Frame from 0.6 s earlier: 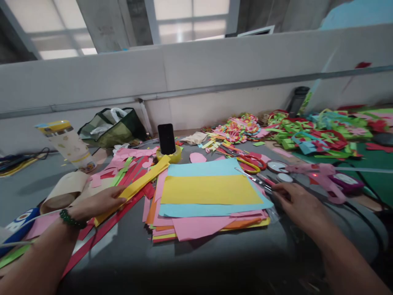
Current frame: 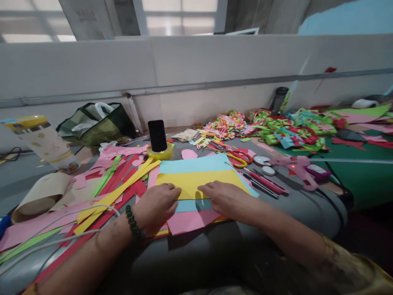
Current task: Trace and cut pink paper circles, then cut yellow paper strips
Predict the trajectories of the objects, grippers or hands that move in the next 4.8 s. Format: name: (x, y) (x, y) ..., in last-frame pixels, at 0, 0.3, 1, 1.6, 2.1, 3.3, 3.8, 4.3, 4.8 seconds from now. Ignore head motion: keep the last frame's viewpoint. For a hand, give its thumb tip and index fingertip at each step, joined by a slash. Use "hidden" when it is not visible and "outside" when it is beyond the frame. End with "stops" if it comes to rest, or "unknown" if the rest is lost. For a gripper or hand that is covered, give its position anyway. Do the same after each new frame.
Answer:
wide yellow paper sheet: (200, 183) (199, 183) (196, 192) (189, 186) (190, 182) (198, 177) (191, 185) (190, 189) (194, 187)
left hand: (177, 201)/(181, 198) (170, 200)/(176, 202) (166, 190)/(162, 191) (163, 181)/(157, 186) (158, 180)/(154, 184) (156, 177)/(155, 182) (158, 182)/(153, 190) (155, 186)/(165, 174) (174, 198)/(179, 195)
right hand: (213, 200)/(199, 194) (218, 197)/(206, 197) (211, 187)/(212, 185) (213, 179)/(214, 181) (224, 171)/(226, 169) (228, 160)/(232, 156) (223, 169)/(223, 165) (223, 174)/(216, 162) (223, 174)/(215, 162)

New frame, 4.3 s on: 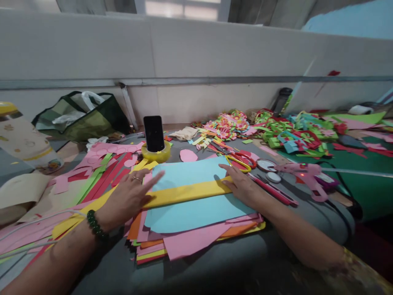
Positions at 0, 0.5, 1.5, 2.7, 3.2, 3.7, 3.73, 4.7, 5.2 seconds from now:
black craft knife: (286, 201) (286, 201) (286, 201) (286, 201) (286, 201) (286, 201) (286, 201) (317, 201) (335, 199)
wide yellow paper sheet: (187, 193) (193, 193) (196, 191) (193, 195) (192, 193) (192, 194) (191, 194) (197, 193) (198, 191)
left hand: (150, 193)/(161, 178) (171, 208)/(177, 204) (186, 242)/(194, 199) (158, 262)/(160, 210) (156, 261)/(159, 211) (152, 256)/(158, 212) (151, 257)/(158, 213) (212, 198)/(207, 185) (207, 198)/(209, 193)
right hand: (225, 179)/(218, 166) (225, 180)/(216, 166) (222, 199)/(197, 200) (248, 188)/(225, 187) (220, 210)/(211, 210) (251, 205)/(234, 199) (252, 205)/(234, 200) (281, 202)/(276, 200) (288, 204)/(279, 197)

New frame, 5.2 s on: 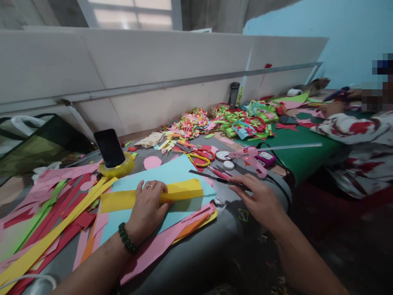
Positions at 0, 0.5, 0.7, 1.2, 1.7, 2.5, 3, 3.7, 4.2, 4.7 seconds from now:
black craft knife: (218, 179) (215, 195) (214, 198) (208, 203) (201, 204) (190, 207) (190, 208) (199, 201) (184, 209) (183, 209)
wide yellow paper sheet: (157, 195) (151, 198) (150, 199) (149, 199) (149, 199) (148, 199) (153, 198) (160, 198) stops
left hand: (167, 199)/(167, 194) (189, 221)/(193, 192) (194, 227)/(193, 195) unknown
right hand: (231, 185)/(226, 181) (223, 195)/(218, 191) (224, 197)/(219, 195) (222, 201)/(216, 200) (215, 202)/(207, 200) (206, 204)/(200, 204) (204, 205)/(199, 205) (209, 198)/(205, 198) (199, 207)/(194, 208) (196, 210)/(192, 210)

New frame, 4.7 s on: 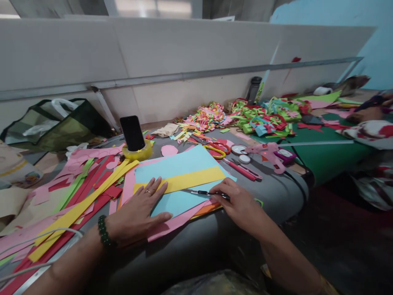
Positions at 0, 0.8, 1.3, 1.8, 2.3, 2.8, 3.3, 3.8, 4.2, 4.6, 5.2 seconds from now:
black craft knife: (203, 193) (175, 199) (162, 202) (186, 191) (212, 182) (237, 174) stops
wide yellow paper sheet: (180, 182) (181, 181) (181, 181) (177, 180) (182, 182) (177, 185) (176, 185) (173, 183) (170, 184) stops
folded yellow paper strip: hidden hidden hidden hidden hidden hidden hidden hidden (167, 190) (159, 181) (157, 175)
left hand: (173, 214)/(169, 184) (170, 219)/(166, 184) (160, 224)/(157, 186) (143, 187)/(149, 178) (151, 197)/(154, 194) (156, 204)/(157, 195) (150, 199)/(153, 201) (149, 192)/(146, 197) (150, 200)/(143, 194) (140, 186)/(139, 186) (127, 174)/(126, 179)
right hand: (214, 195)/(209, 196) (186, 201)/(182, 204) (172, 202)/(169, 205) (198, 191)/(192, 195) unknown

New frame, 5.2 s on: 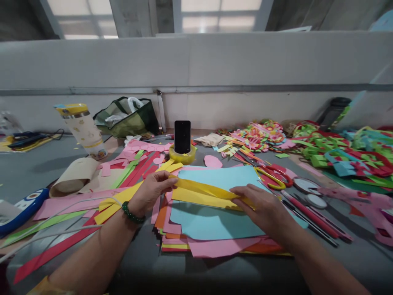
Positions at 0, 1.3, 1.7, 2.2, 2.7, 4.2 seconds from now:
folded yellow paper strip: (206, 189) (210, 187) (212, 186) (213, 186) (222, 183) (215, 198)
left hand: (180, 179)/(175, 182) (166, 178)/(168, 178) (166, 181)/(169, 179) (167, 183)/(168, 181) (177, 178)/(173, 180) (178, 195)/(177, 190)
right hand: (236, 197)/(230, 192) (260, 197)/(258, 198) (267, 190)/(263, 195) (269, 188)/(265, 194) (270, 185)/(268, 188) (257, 200)/(256, 194)

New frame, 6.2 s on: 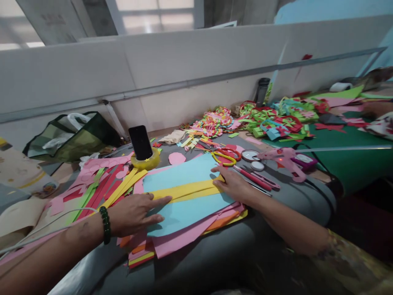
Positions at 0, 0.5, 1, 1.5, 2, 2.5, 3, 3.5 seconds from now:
folded yellow paper strip: (186, 189) (184, 190) (179, 193) (180, 189) (176, 195) (179, 192) (183, 191) (183, 190)
left hand: (163, 216)/(171, 200) (186, 216)/(188, 193) (207, 213)/(203, 192) (218, 216)/(214, 189) (239, 231)/(222, 187) (209, 234)/(189, 194) (164, 236)/(147, 207) (149, 234)/(142, 208)

